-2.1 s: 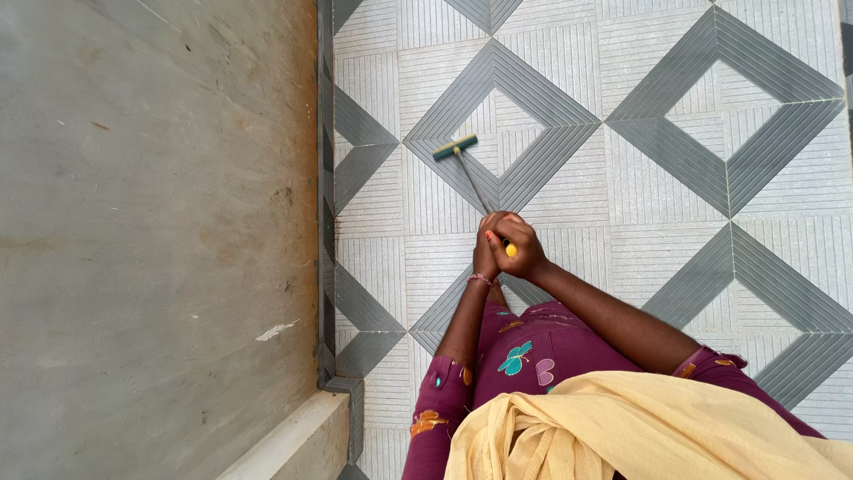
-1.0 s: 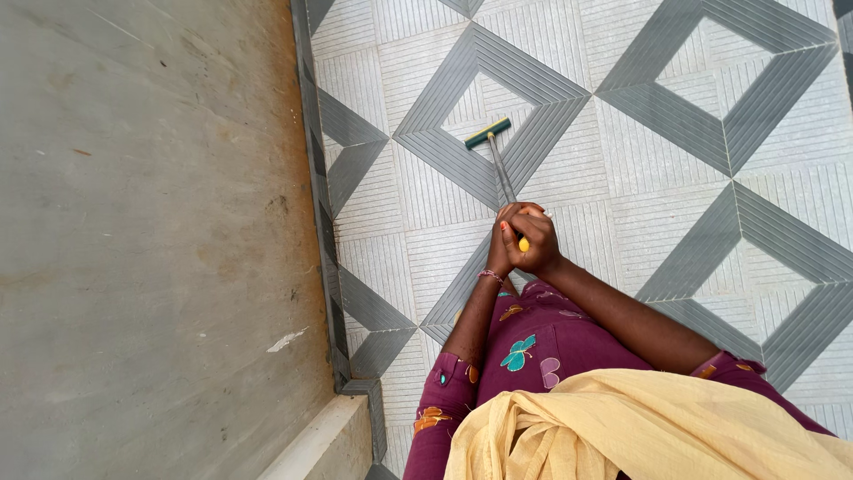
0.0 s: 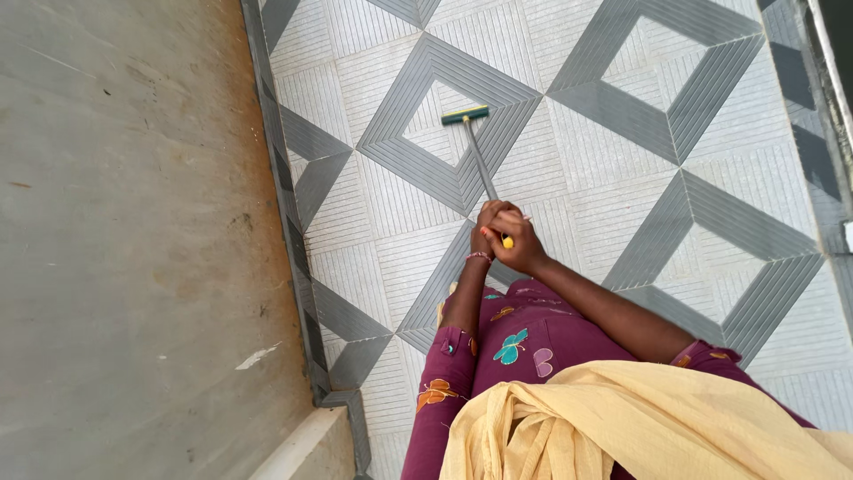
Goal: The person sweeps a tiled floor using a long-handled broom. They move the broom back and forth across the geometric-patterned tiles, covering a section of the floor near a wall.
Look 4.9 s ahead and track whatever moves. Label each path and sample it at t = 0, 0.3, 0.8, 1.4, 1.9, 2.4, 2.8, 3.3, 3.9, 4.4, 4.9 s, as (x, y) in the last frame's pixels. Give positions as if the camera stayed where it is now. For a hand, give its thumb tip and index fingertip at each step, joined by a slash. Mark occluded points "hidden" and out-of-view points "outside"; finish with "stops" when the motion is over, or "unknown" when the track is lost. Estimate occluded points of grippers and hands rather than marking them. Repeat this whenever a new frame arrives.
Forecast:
long-handled broom with green and yellow head: (482, 167) (479, 194) (462, 189) (432, 203) (402, 201) (412, 204) (432, 234) (452, 236) (452, 204) (466, 190) (496, 187)
left hand: (515, 217)/(514, 210) (507, 220)/(511, 207) (502, 223)/(504, 211) (463, 232)/(462, 221) (449, 235)/(447, 232) (448, 243)/(448, 238) (467, 279)/(468, 273) (477, 287)/(482, 279) (481, 245)/(486, 238) (497, 240)/(494, 234) (522, 227)/(523, 219)
right hand: (484, 231)/(488, 230) (500, 234)/(500, 232) (486, 237)/(487, 235) (449, 237)/(449, 239) (409, 247)/(410, 245) (410, 263)/(413, 260) (428, 301)/(429, 299) (447, 298)/(448, 294) (457, 244)/(459, 246) (460, 245)/(460, 241) (496, 237)/(496, 236)

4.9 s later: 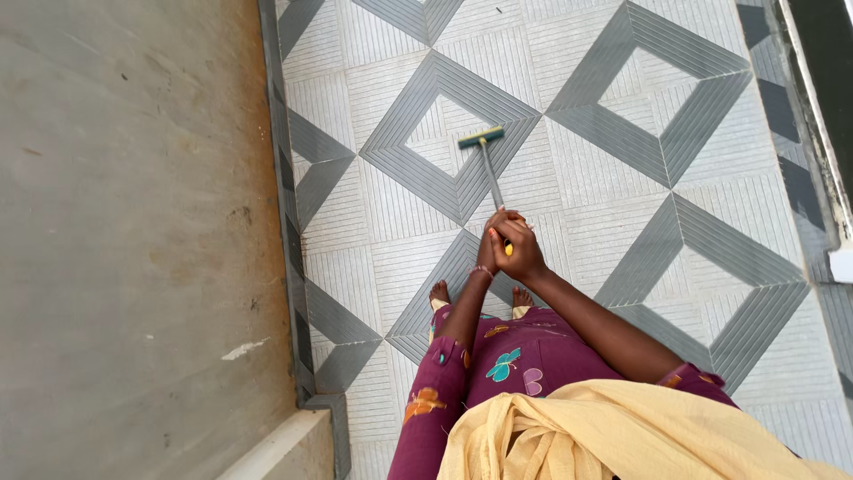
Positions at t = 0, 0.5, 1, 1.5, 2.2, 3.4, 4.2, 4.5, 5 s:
long-handled broom with green and yellow head: (494, 185) (517, 197) (515, 200) (499, 189) (495, 202) (545, 177) (585, 165) (580, 153) (566, 160)
left hand: (518, 227)/(520, 219) (532, 239)/(534, 226) (530, 234)/(537, 231) (527, 233)/(530, 230) (513, 243)/(515, 230) (568, 221)/(565, 205) (600, 213)/(598, 195) (603, 206)/(597, 193) (595, 204)/(591, 193)
right hand: (492, 233)/(492, 232) (522, 239)/(523, 240) (521, 241)/(523, 245) (510, 242)/(511, 244) (502, 250)/(503, 253) (556, 213)/(555, 216) (600, 200)/(596, 199) (594, 201)/(592, 202) (596, 194)/(593, 205)

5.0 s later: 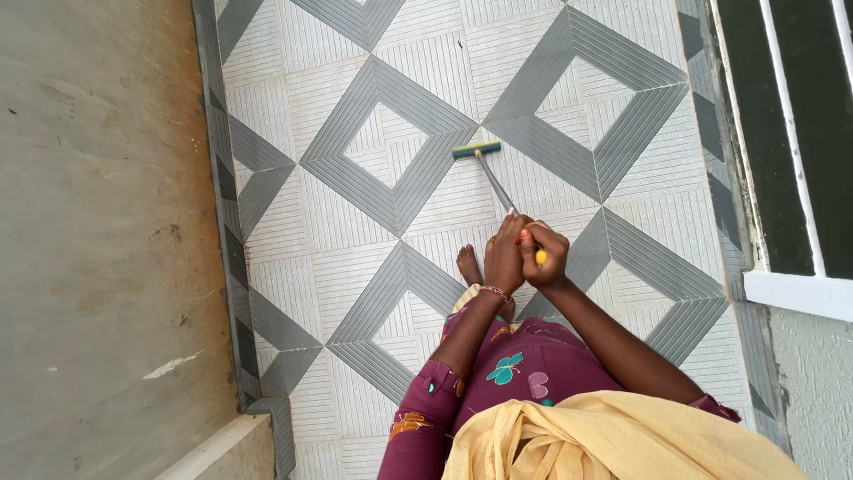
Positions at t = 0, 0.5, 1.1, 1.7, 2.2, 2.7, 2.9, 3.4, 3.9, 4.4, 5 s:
long-handled broom with green and yellow head: (501, 193) (485, 174) (473, 129) (484, 97) (487, 131) (494, 174) (500, 188) (508, 213) (510, 203) (514, 194) (529, 200)
left hand: (531, 237)/(528, 225) (515, 226)/(509, 204) (499, 182)/(496, 161) (488, 187)/(479, 148) (503, 196)/(501, 171) (513, 224)/(511, 199) (531, 238)/(521, 212) (533, 265)/(531, 244) (525, 256)/(526, 236) (526, 250)/(529, 232) (534, 244)/(539, 227)
right hand: (524, 232)/(523, 242) (497, 214)/(499, 220) (473, 181)/(474, 186) (487, 155)/(491, 150) (496, 194)/(497, 191) (508, 220)/(511, 222) (519, 231)/(520, 230) (534, 268)/(534, 265) (523, 261)/(528, 262) (522, 253)/(527, 256) (533, 238)/(533, 245)

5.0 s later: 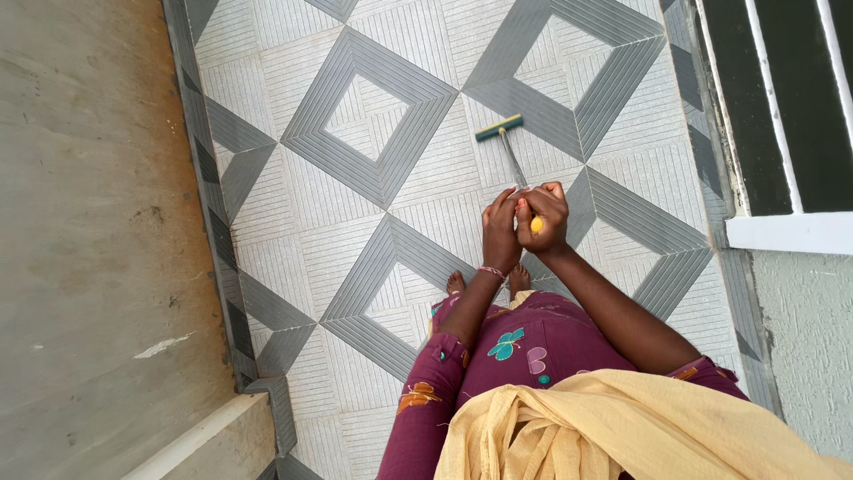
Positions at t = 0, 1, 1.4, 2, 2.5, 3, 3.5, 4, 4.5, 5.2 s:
long-handled broom with green and yellow head: (514, 167) (514, 176) (516, 182) (517, 171) (538, 167) (543, 149) (520, 170) (493, 187) (471, 190) (452, 180)
left hand: (522, 212)/(526, 194) (556, 207)/(543, 211) (556, 206)/(545, 211) (547, 221)/(545, 215) (561, 227)/(560, 211) (561, 206)/(562, 188) (544, 226)/(544, 203) (533, 233)/(521, 212) (511, 241)/(500, 218) (485, 233)/(484, 215)
right hand: (520, 204)/(521, 211) (537, 218)/(536, 225) (531, 224)/(534, 231) (529, 240)/(537, 246) (536, 236)/(546, 242) (550, 206)/(549, 213) (541, 221)/(538, 218) (524, 232)/(519, 235) (496, 240)/(495, 243) (467, 233)/(469, 234)

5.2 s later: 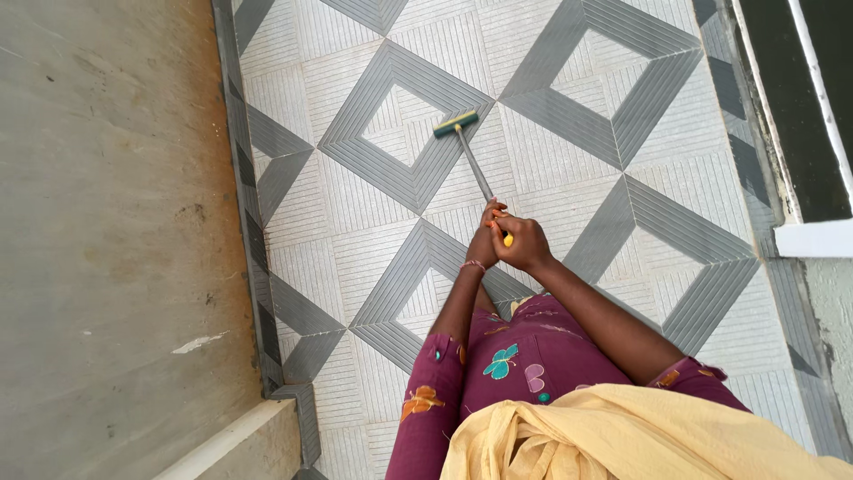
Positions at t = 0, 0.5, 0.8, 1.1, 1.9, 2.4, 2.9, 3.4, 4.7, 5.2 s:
long-handled broom with green and yellow head: (478, 173) (482, 155) (489, 158) (496, 165) (463, 170) (451, 159) (450, 168) (452, 173) (448, 171) (447, 160)
left hand: (510, 228)/(508, 210) (491, 223)/(483, 198) (478, 226)/(468, 206) (475, 226)/(458, 205) (462, 227)/(426, 218) (465, 230)/(457, 226) (451, 234)/(435, 228) (471, 209)/(465, 191) (468, 211)/(465, 195) (466, 218)/(466, 188)
right hand: (494, 225)/(496, 227) (488, 200)/(489, 197) (494, 209)/(497, 208) (502, 215)/(504, 212) (474, 218)/(476, 217) (461, 212)/(467, 213) (462, 217)/(464, 216) (461, 218)/(464, 211) (460, 230)/(467, 203) (463, 224)/(469, 198)

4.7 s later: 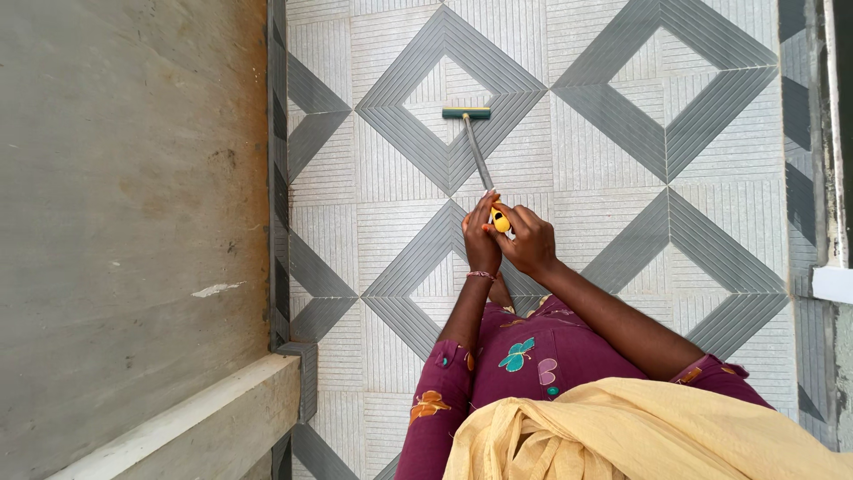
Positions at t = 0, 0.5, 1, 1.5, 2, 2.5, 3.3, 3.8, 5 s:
long-handled broom with green and yellow head: (481, 165) (482, 154) (484, 162) (505, 153) (533, 154) (565, 154) (596, 155) (619, 149) (673, 154)
left hand: (494, 210)/(494, 192) (491, 216)/(496, 185) (489, 218)/(491, 190) (500, 212)/(503, 186) (521, 224)/(531, 187) (559, 217)/(566, 189) (591, 221)/(594, 195) (611, 226)/(617, 196) (633, 214)/(619, 185)
right hand: (484, 227)/(496, 201) (488, 221)/(498, 196) (485, 226)/(496, 202) (495, 221)/(510, 196) (526, 226)/(536, 201) (571, 229)/(570, 197) (599, 237)/(595, 210) (615, 235)/(623, 203) (680, 193)/(682, 190)

